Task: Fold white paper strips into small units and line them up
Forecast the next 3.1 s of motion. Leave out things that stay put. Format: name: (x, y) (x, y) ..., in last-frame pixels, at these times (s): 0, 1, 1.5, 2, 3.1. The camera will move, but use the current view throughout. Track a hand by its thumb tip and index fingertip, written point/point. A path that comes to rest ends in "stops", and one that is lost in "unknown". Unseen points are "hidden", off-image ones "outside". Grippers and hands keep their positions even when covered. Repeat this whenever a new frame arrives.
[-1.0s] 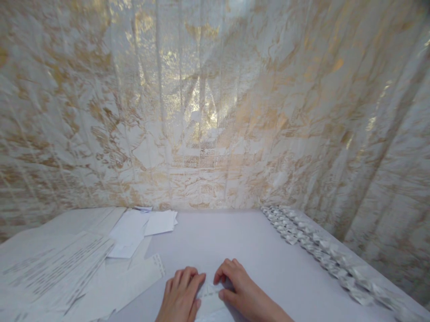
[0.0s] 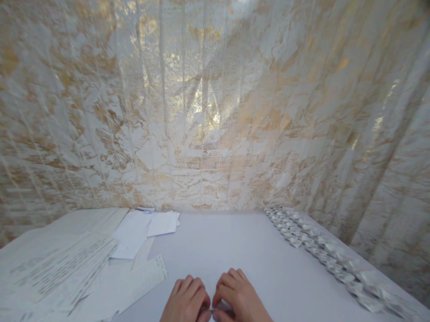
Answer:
small folded white paper: (212, 312) (213, 291) (214, 291) (218, 298) (212, 305)
left hand: (203, 308)/(204, 311) (202, 301)/(205, 298) (198, 306)/(206, 299) (207, 306)/(212, 306) (204, 295)/(207, 302)
right hand: (214, 312)/(215, 307) (224, 299)/(221, 293) (233, 302)/(222, 290) (227, 305)/(217, 299) (217, 301)/(214, 301)

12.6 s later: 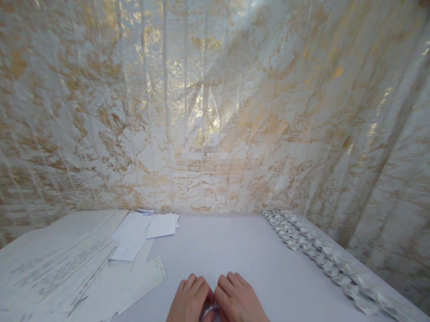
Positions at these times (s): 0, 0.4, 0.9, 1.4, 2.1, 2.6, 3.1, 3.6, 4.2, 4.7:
small folded white paper: (212, 307) (215, 298) (215, 299) (215, 298) (217, 287) (216, 292) (215, 295) (214, 292) (221, 298) (214, 289)
left hand: (206, 310)/(210, 306) (207, 301)/(208, 305) (204, 305)/(208, 303) (204, 301)/(211, 299) (218, 294)/(217, 290) (217, 296)/(216, 281) (219, 303)/(213, 275) (219, 297)/(213, 313) (218, 313)/(214, 300) (212, 296)/(213, 290)
right hand: (220, 296)/(216, 300) (220, 299)/(220, 303) (225, 301)/(220, 297) (227, 310)/(214, 301) (219, 293)/(216, 292) (216, 294)/(217, 296) (217, 290)/(216, 289) (218, 291)/(220, 295) (218, 287)/(218, 283) (213, 295)/(216, 290)

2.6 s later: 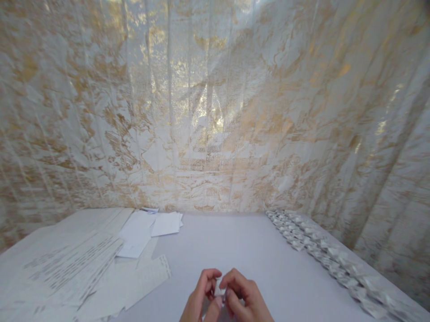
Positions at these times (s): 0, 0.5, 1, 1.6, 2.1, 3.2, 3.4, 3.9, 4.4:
left hand: (221, 294)/(220, 279) (223, 301)/(217, 274) (223, 295)/(217, 311) (222, 311)/(218, 299) (216, 294)/(217, 288) (221, 293)/(222, 301) unknown
right hand: (220, 292)/(221, 294) (221, 288)/(220, 287) (222, 289)/(224, 294) (222, 285)/(222, 281) (218, 293)/(219, 288) (223, 285)/(228, 290) (225, 295)/(223, 295) (217, 306)/(218, 310) (223, 291)/(224, 288)

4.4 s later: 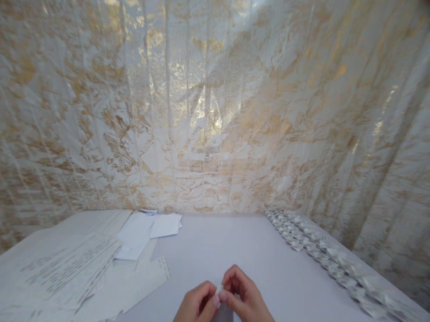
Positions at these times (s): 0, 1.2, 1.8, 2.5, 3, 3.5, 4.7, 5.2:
left hand: (222, 294)/(214, 310) (217, 296)/(216, 309) (216, 294)/(215, 302) (211, 281)/(209, 290) (217, 288)/(215, 304) (215, 286)/(215, 304) (204, 299)/(211, 287) (206, 300)/(212, 287)
right hand: (222, 293)/(223, 290) (225, 286)/(224, 287) (219, 296)/(217, 296) (219, 290)/(219, 291) (214, 293)/(223, 305) (215, 288)/(219, 306) (223, 300)/(219, 282) (228, 296)/(219, 297)

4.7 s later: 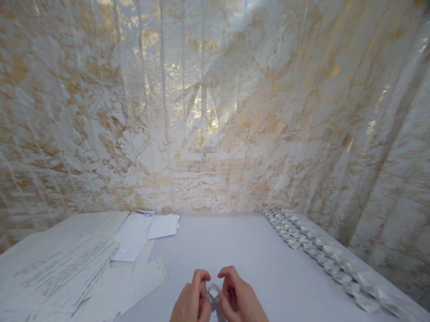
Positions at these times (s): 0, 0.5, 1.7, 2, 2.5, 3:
small folded white paper: (214, 292) (211, 291) (301, 251) stops
flat white paper strip: (140, 286) (140, 286) (140, 286) (140, 286) (140, 286) (154, 286)
left hand: (202, 299)/(209, 286) (204, 300)/(210, 287) (211, 301)/(215, 290) (210, 301)/(214, 291) (180, 299)/(190, 273) (156, 297)/(160, 279)
right hand: (220, 300)/(217, 282) (226, 295)/(217, 297) (301, 247)/(299, 251) (304, 247)/(298, 248) (249, 281)/(235, 272) (240, 290)/(228, 280)

